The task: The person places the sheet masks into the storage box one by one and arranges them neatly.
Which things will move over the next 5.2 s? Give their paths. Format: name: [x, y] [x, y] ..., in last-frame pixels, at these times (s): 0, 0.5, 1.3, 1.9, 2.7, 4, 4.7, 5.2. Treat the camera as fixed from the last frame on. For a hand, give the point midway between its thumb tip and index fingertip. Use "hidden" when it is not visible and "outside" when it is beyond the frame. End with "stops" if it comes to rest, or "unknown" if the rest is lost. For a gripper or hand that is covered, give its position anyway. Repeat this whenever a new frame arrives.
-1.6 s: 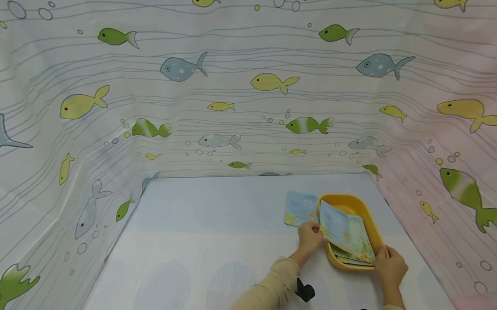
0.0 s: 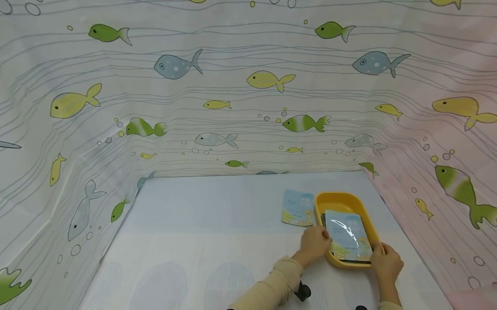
light blue sheet mask packet: [297, 208] [297, 208] [297, 208] [299, 207] [296, 213] [312, 211] [335, 221] [342, 223]
left hand: [326, 241] [300, 225] [281, 217] [283, 219] [274, 224] [290, 219] [311, 226] [323, 228]

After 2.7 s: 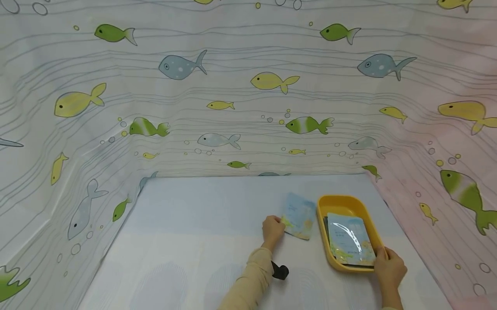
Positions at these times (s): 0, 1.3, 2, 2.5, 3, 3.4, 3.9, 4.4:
light blue sheet mask packet: [298, 215] [315, 214] [338, 224] [345, 226] [350, 229] stops
left hand: [277, 226] [292, 221] [314, 228] [325, 231] [331, 237] [333, 240] [325, 235] [301, 227]

